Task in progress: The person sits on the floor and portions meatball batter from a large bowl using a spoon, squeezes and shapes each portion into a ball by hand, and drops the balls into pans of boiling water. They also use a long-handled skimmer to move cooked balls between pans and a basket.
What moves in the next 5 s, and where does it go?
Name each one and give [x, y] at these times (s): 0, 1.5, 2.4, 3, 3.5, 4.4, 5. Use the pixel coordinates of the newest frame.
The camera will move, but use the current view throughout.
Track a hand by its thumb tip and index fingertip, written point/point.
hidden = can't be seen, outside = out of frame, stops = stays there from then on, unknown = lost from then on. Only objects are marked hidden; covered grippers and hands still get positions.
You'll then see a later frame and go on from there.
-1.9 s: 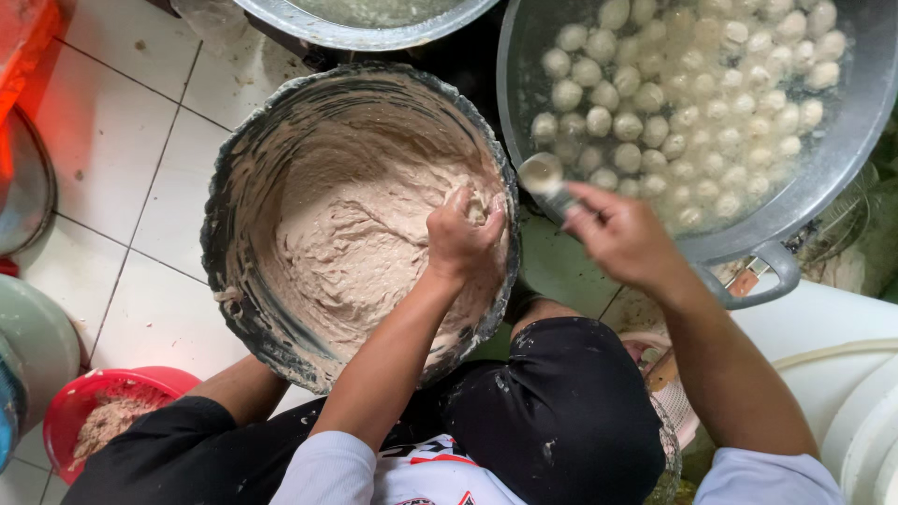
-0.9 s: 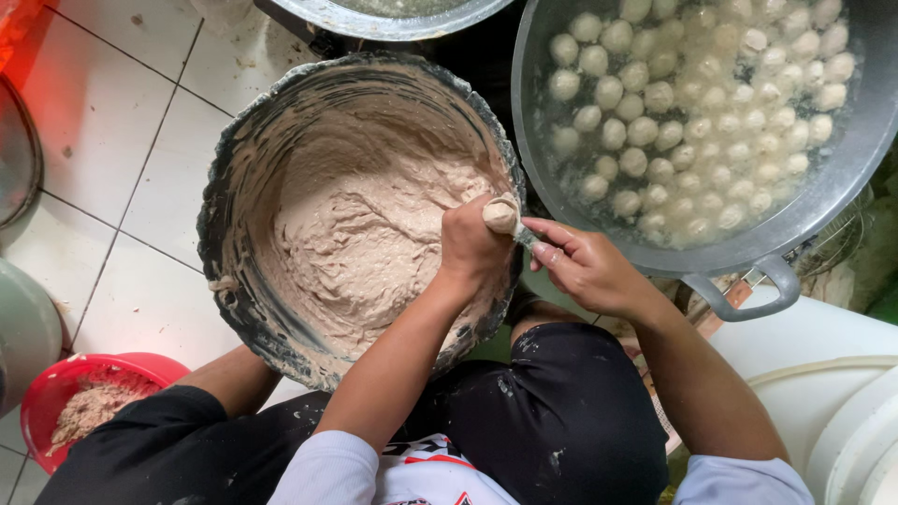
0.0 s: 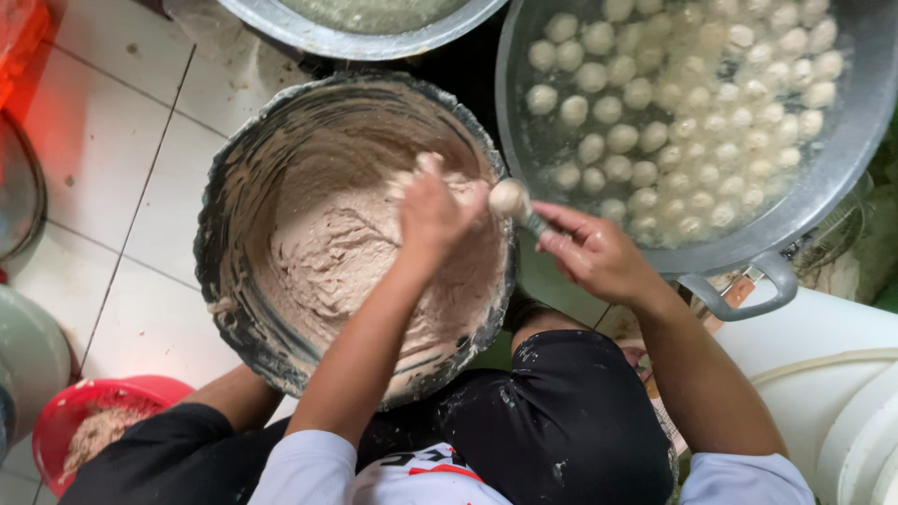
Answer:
small scoop spoon with wrapped handle: [528, 215] [517, 230] [519, 232] [547, 209] [553, 207] [591, 177] [552, 202]
left hand: [483, 194]/[438, 166] [510, 213]/[496, 210] [499, 208]/[482, 201] [500, 202]/[483, 205] [496, 210]/[473, 204] [504, 216]/[488, 217] [463, 197]/[404, 162]
right hand: [548, 237]/[534, 207] [540, 254]/[526, 221] [542, 252]/[523, 225] [572, 233]/[564, 212] [570, 235]/[563, 199] [594, 214]/[597, 175] [565, 234]/[564, 200]

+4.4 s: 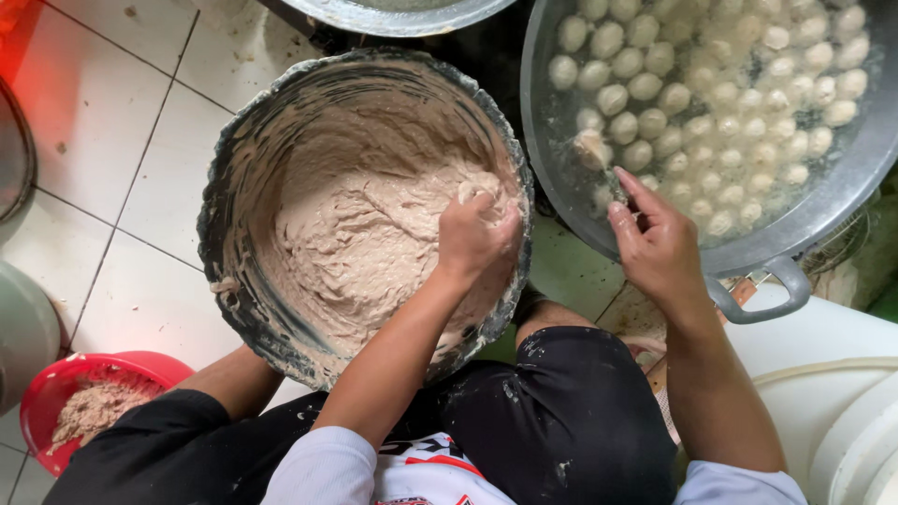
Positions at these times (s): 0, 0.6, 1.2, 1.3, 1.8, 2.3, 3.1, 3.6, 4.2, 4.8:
small scoop spoon with wrapped handle: [606, 171] [564, 195] [552, 219] [541, 219] [590, 185] [528, 234] [528, 235] [625, 161] [549, 221] [530, 237]
left hand: [514, 206]/[497, 207] [472, 185]/[414, 146] [513, 214]/[487, 213] [516, 217]/[491, 215] [505, 209]/[486, 212] [510, 215]/[496, 207] [511, 209]/[485, 187] [498, 177]/[488, 187] [507, 204]/[487, 198] [523, 213]/[509, 214]
right hand: [607, 210]/[612, 170] [576, 228]/[575, 194] [577, 238]/[570, 220] [562, 248]/[556, 221] [598, 213]/[601, 178] [548, 256]/[534, 227] [551, 254]/[533, 225] [621, 195]/[630, 174] [566, 245]/[555, 213] [548, 257]/[533, 227]

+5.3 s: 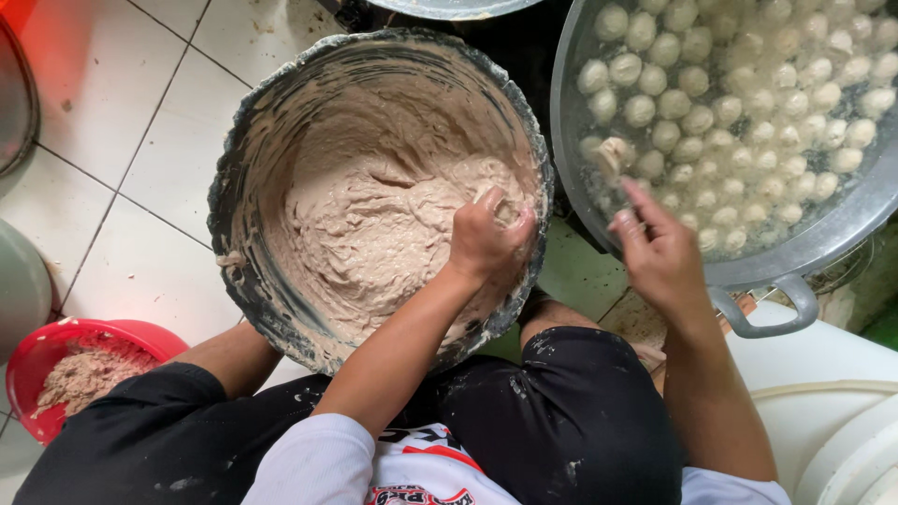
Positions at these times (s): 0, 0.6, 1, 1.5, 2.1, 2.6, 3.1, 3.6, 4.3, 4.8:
small scoop spoon with wrapped handle: [617, 180] [572, 196] [629, 153] [559, 212] [629, 171] [562, 214] [546, 220] [617, 179] [559, 208] [632, 167]
left hand: [529, 207]/[509, 204] [443, 176]/[388, 145] [456, 170]/[424, 167] [538, 205]/[518, 198] [525, 196]/[504, 197] [520, 205]/[501, 197] [534, 210]/[514, 209] [522, 203]/[499, 203] [481, 175]/[432, 143] [508, 169]/[491, 180]
right hand: [614, 219]/[615, 182] [590, 219]/[574, 192] [633, 181]/[646, 151] [584, 246]/[578, 207] [629, 211]/[636, 173] [582, 249]/[574, 211] [571, 252]/[563, 211] [626, 219]/[637, 176] [580, 238]/[569, 208] [629, 206]/[637, 186]

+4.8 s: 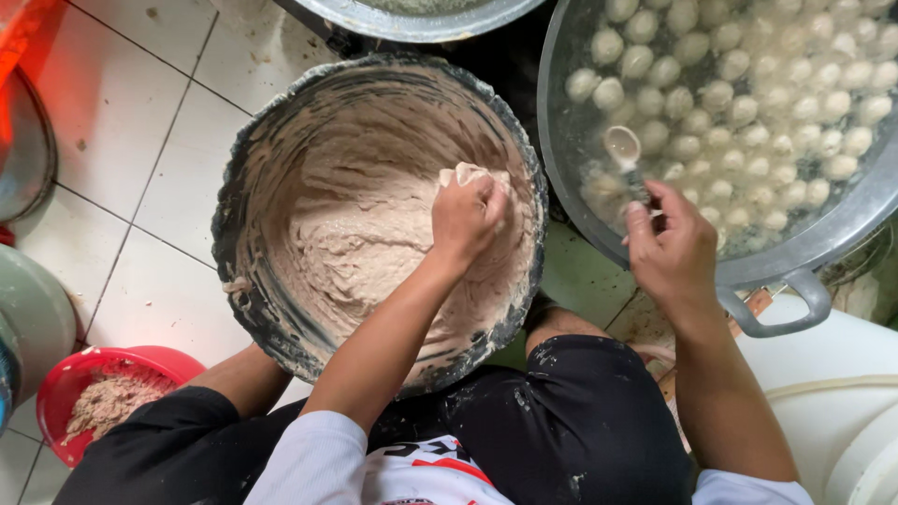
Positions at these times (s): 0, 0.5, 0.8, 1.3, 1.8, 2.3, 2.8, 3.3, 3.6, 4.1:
small scoop spoon with wrapped handle: [630, 168] [537, 238] [613, 181] [542, 242] [570, 217] [597, 190] [568, 219] [588, 206] stops
left hand: [506, 178]/[490, 190] [524, 212]/[506, 210] [519, 205]/[498, 205] [525, 216]/[511, 210] [529, 215]/[506, 215] [494, 227]/[457, 213] [530, 218]/[507, 216] [519, 208]/[492, 206] [528, 212]/[505, 216] [518, 212]/[495, 211]
right hand: [629, 207]/[636, 186] [559, 261]/[547, 232] [625, 213]/[631, 176] [563, 265]/[547, 238] [594, 247]/[584, 210] [605, 222]/[604, 187] [591, 243]/[585, 219] [597, 233]/[596, 197] [599, 235]/[596, 194] [597, 241]/[594, 196]

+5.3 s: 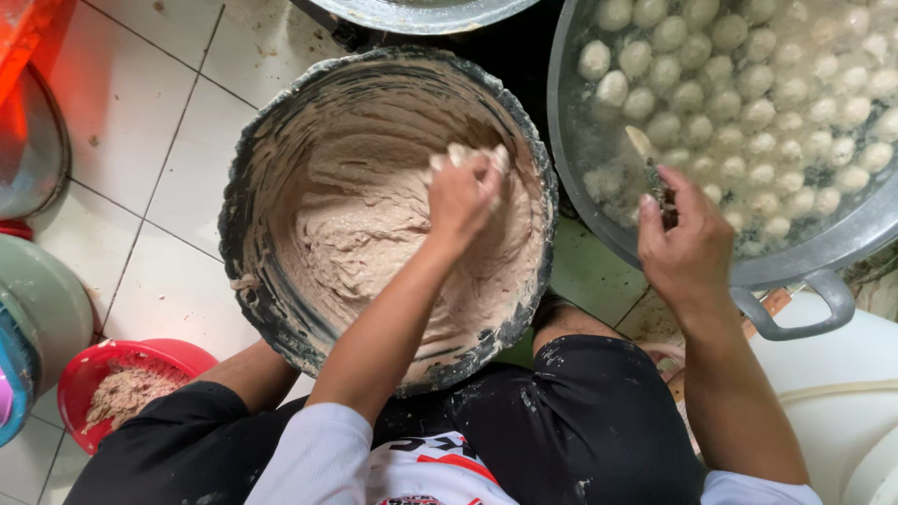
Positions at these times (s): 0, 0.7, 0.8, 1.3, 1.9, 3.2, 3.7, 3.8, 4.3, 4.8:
small scoop spoon with wrapped handle: [650, 164] [587, 212] [611, 192] [549, 240] [573, 220] [560, 224] [617, 186] [634, 176] [552, 238] [596, 206]
left hand: [500, 152]/[483, 176] [520, 203]/[496, 206] [522, 202]/[499, 210] [538, 221]/[523, 214] [536, 213]/[514, 215] [543, 211]/[522, 207] [524, 203]/[503, 205] [528, 203]/[508, 206] [539, 215]/[518, 208] [533, 207]/[513, 212]
right hand: [644, 199]/[658, 168] [597, 242]/[594, 203] [621, 222]/[624, 180] [568, 262]/[552, 230] [593, 249]/[585, 211] [585, 254]/[576, 218] [628, 218]/[635, 176] [636, 217]/[643, 175] [574, 266]/[559, 234] [609, 242]/[608, 204]

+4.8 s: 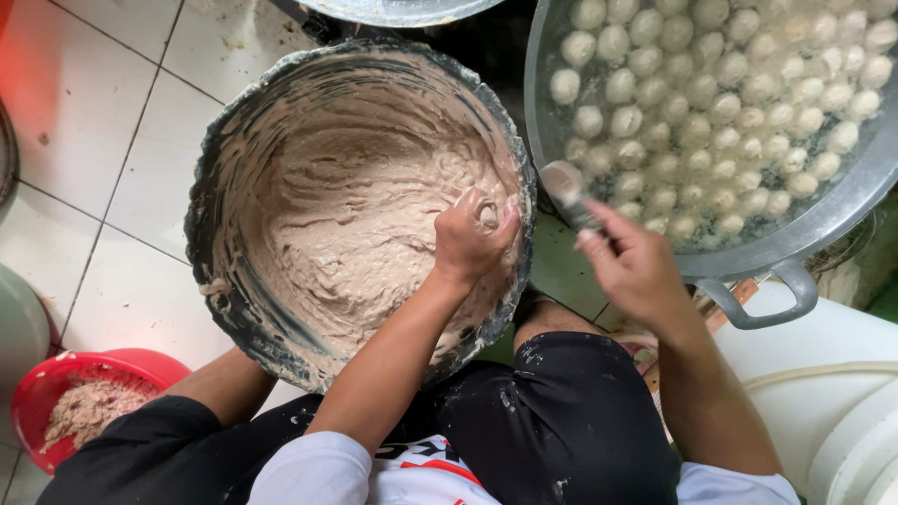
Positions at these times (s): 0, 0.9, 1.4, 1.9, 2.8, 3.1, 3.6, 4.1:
small scoop spoon with wrapped handle: [572, 202] [621, 150] [527, 232] [566, 202] [560, 209] [523, 236] [597, 157] [545, 218]
left hand: [511, 204]/[492, 209] [508, 197]/[489, 199] [516, 207]/[501, 203] [512, 204]/[494, 205] [513, 211]/[495, 212] [509, 224]/[494, 211] [452, 200]/[426, 189] [521, 207]/[499, 202]
right hand: [586, 237]/[584, 200] [621, 190]/[632, 165] [553, 255]/[538, 231] [585, 235]/[579, 202] [584, 239]/[577, 202] [545, 262]/[529, 239] [610, 192]/[621, 158] [572, 246]/[567, 219]

